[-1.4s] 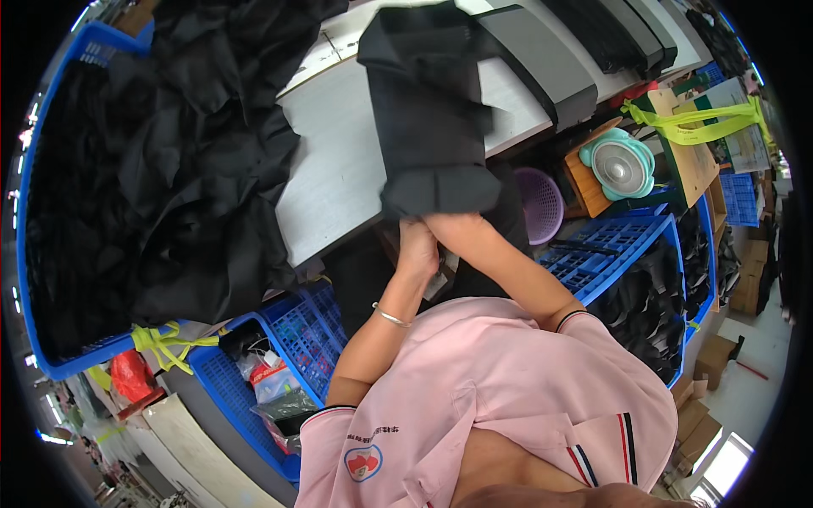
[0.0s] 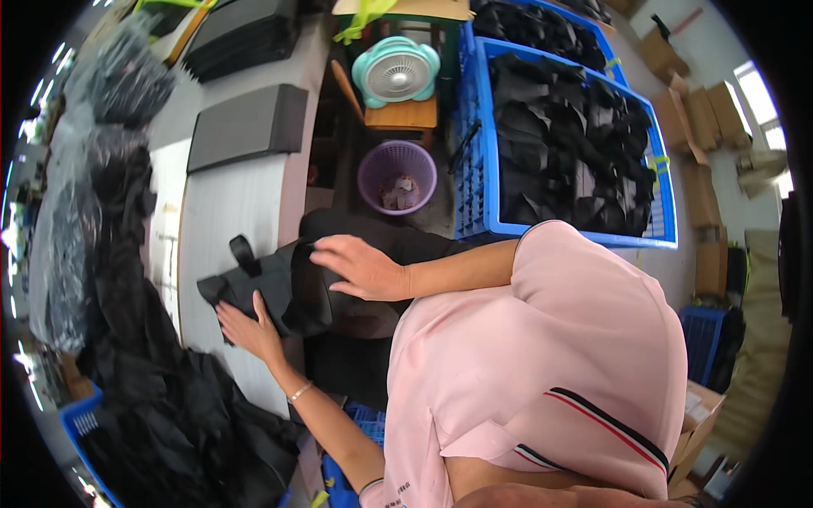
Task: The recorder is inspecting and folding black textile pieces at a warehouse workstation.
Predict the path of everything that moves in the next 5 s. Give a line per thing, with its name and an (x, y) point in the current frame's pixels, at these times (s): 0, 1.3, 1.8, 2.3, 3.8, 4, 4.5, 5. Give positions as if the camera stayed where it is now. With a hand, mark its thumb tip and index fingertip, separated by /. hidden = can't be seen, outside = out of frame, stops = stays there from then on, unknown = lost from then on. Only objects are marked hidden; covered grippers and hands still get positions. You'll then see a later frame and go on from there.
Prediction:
black fabric sleeve with loop: hidden hidden hidden (209, 386) (258, 251) (295, 260) (273, 264) (251, 338)
left hand: (256, 295)/(219, 302) (259, 335)/(241, 338) (273, 334)/(261, 333) (279, 396)/(273, 395) (320, 279)/(317, 279) (387, 288)/(382, 285) (237, 291)/(245, 285) (195, 347)/(198, 340)
right hand: (334, 288)/(313, 257) (601, 140)/(615, 137) (335, 253)/(317, 259) (226, 363)/(218, 371) (318, 301)/(309, 294) (256, 253)/(245, 248) (228, 270)/(233, 271) (293, 335)/(292, 331)

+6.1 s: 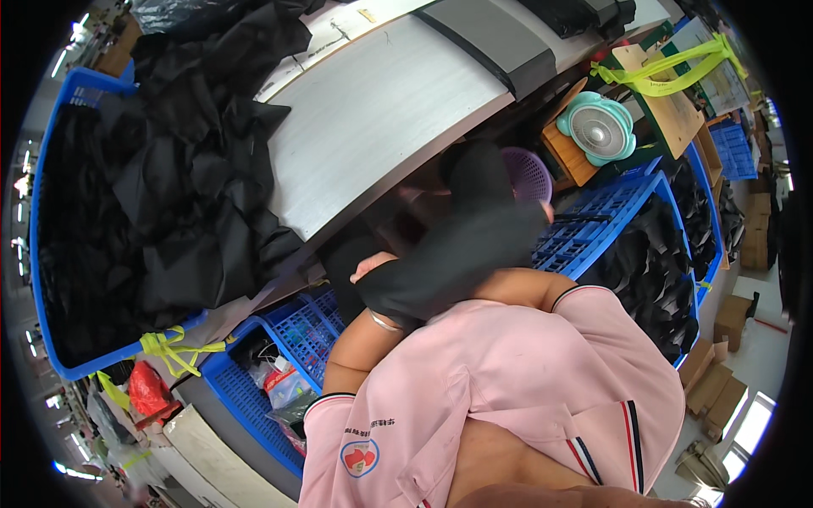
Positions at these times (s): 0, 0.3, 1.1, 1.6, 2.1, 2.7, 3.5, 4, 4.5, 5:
black fabric sleeve with loop: (451, 260) (353, 216) (392, 205) (381, 199) (376, 121) (381, 109) (372, 99) (370, 100) (354, 106) (346, 107)
gray stiff insert panel: (495, 42) (495, 42) (495, 42) (495, 42) (495, 42) (495, 42) (495, 42) (495, 42) (495, 31) (449, 87)
left hand: (402, 263)/(383, 264) (354, 242)/(339, 241) (388, 228)/(375, 212) (373, 221)/(363, 197) (360, 191)/(357, 179) (387, 177)/(382, 159) (341, 147)/(333, 142) (343, 163)/(324, 147) (347, 126)/(333, 120) (442, 172)/(450, 157)
right hand: (380, 232)/(376, 239) (434, 184)/(426, 184) (468, 135)/(460, 117) (465, 209)/(471, 200) (444, 61)/(442, 58) (417, 150)/(412, 135) (437, 107)/(439, 99) (441, 122)/(439, 97) (500, 60)/(512, 47) (474, 145)/(482, 140)

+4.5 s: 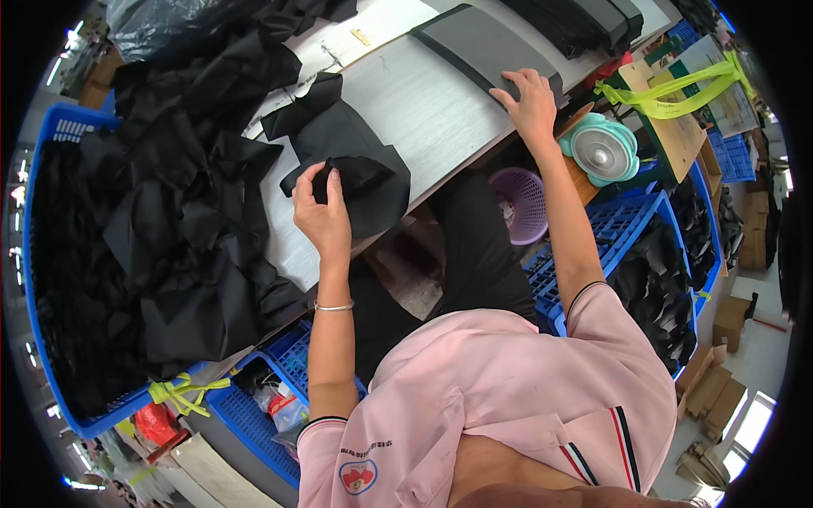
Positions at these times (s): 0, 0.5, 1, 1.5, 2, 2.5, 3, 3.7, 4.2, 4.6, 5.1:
black fabric sleeve with loop: (343, 152) (334, 163) (334, 163) (334, 163) (346, 143) (416, 175) (418, 202) (407, 190) (385, 156) (389, 168) (402, 165)
gray stiff insert panel: (493, 53) (446, 129) (432, 256) (428, 241) (425, 244) hidden hidden hidden hidden hidden hidden
left hand: (337, 175)/(322, 168) (440, 227)/(448, 204) (420, 258)/(450, 224) (431, 259)/(424, 235) (348, 217)/(356, 188) (434, 292)/(389, 256) (421, 269)/(407, 238) (420, 269)/(386, 228) (392, 255)/(361, 224) (379, 258)/(363, 228) (408, 248)/(415, 243)
right hand: (498, 88)/(511, 72) (473, 194)/(482, 188) (473, 301)/(479, 304) (465, 280)/(456, 250) (449, 266)/(440, 231) (438, 191)/(424, 176) (450, 199)/(428, 191) (435, 192)/(410, 187) (397, 211)/(399, 181) (394, 227)/(388, 212) (394, 255)/(386, 233)

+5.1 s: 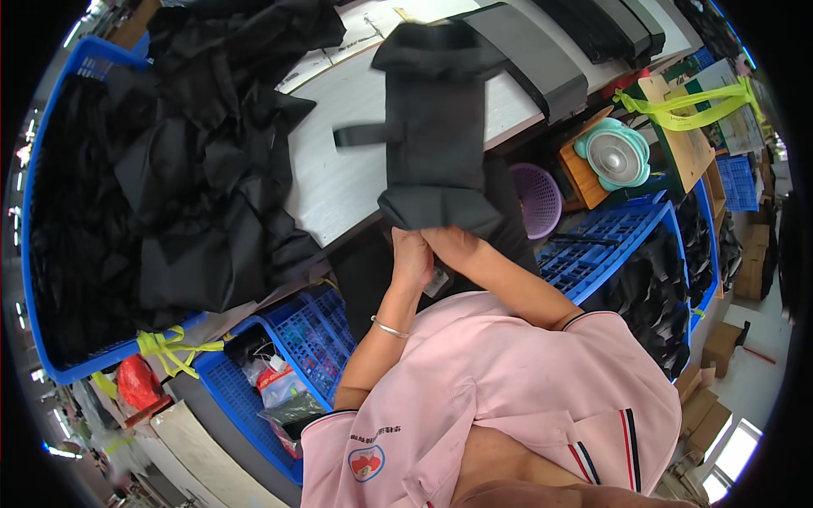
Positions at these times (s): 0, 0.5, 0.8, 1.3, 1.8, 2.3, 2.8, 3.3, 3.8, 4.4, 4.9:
black fabric sleeve with loop: (436, 130) (427, 141) (436, 152) (425, 224) (443, 240) (454, 250) (463, 256) (471, 253) (471, 245) (677, 324) hidden
left hand: (428, 216)/(436, 212) (409, 216)/(393, 200) (403, 238)/(397, 230) (388, 223)/(380, 200) (408, 230)/(409, 209) (419, 226)/(420, 212) (426, 229)/(433, 219) (431, 231)/(432, 218) (434, 230)/(429, 213) (450, 241)/(446, 224) (425, 249)/(423, 237)
right hand: (414, 222)/(408, 199) (414, 219)/(414, 199) (426, 234)/(426, 218) (486, 223)/(484, 214) (463, 222)/(470, 221) (465, 231)/(481, 223) (475, 237)/(465, 227) (482, 230)/(480, 227) (500, 262)/(493, 262) (674, 357)/(675, 344) (633, 292)/(638, 286)

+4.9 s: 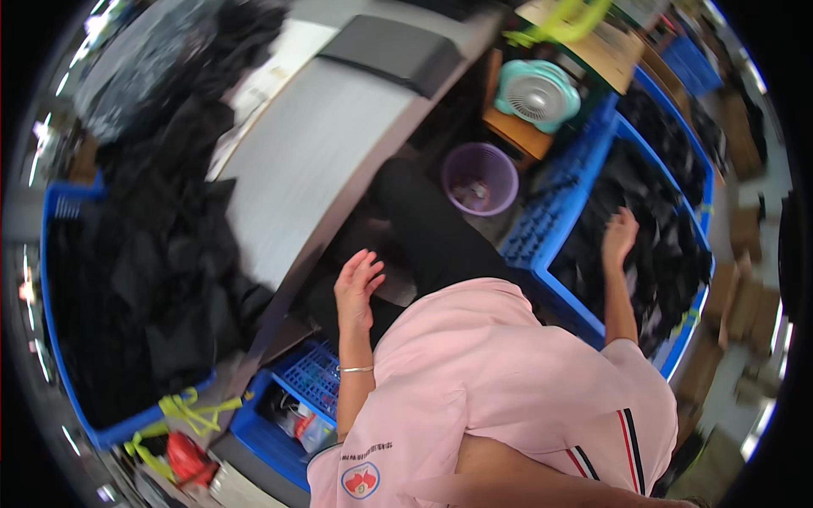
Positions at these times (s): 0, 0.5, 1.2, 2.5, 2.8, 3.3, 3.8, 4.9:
black fabric sleeve with loop: hidden (204, 228) (228, 221) (379, 203) (366, 194) (287, 238) (344, 201) (430, 257)
left hand: (365, 262)/(365, 252) (332, 288)/(334, 277) (300, 287)/(293, 276) (445, 276)/(448, 259) (346, 224)/(353, 213) (223, 207)/(231, 201) (335, 214)/(326, 210) (348, 278)/(341, 278)
right hand: (616, 217)/(620, 209) (255, 207)/(244, 204) (262, 221)/(263, 220) (326, 175)/(326, 164) (314, 186)/(314, 171) (367, 273)/(364, 271) (350, 194)/(347, 167) (303, 289)/(306, 284)

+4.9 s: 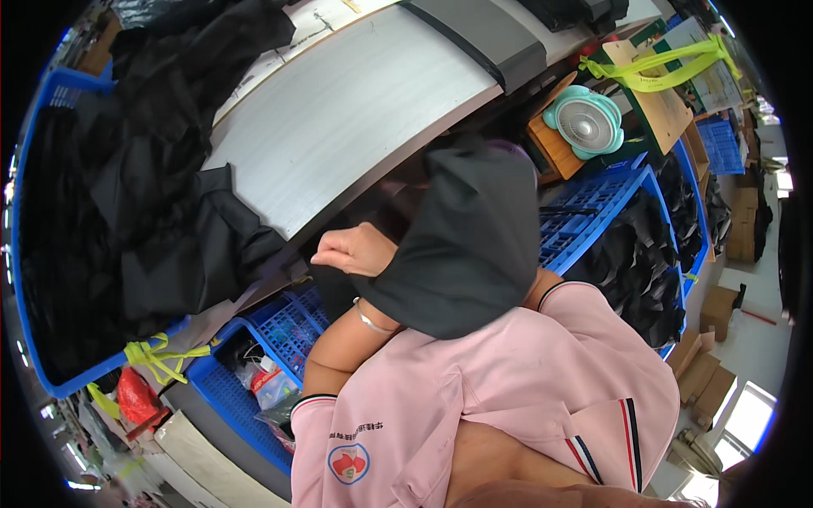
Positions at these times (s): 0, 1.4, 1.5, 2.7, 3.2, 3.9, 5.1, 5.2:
black fabric sleeve with loop: (464, 248) (373, 211) (375, 209) (374, 91) (371, 96) (358, 83) (357, 73) (357, 73)
gray stiff insert panel: (485, 36) (485, 36) (485, 36) (485, 36) (485, 36) (485, 36) (489, 15) (496, 3)
left hand: (366, 240)/(358, 238) (388, 227)/(376, 194) (390, 228)/(377, 195) (296, 147)/(305, 137) (382, 165)/(371, 154) (333, 145)/(318, 137) (377, 141)/(352, 116) (410, 155)/(384, 119)
right hand: (328, 242)/(331, 237) (428, 174)/(434, 136) (429, 172)/(435, 134) (402, 146)/(406, 125) (410, 130)/(403, 117) (409, 132)/(415, 95) (497, 39)/(502, 43) (507, 42)/(510, 45)

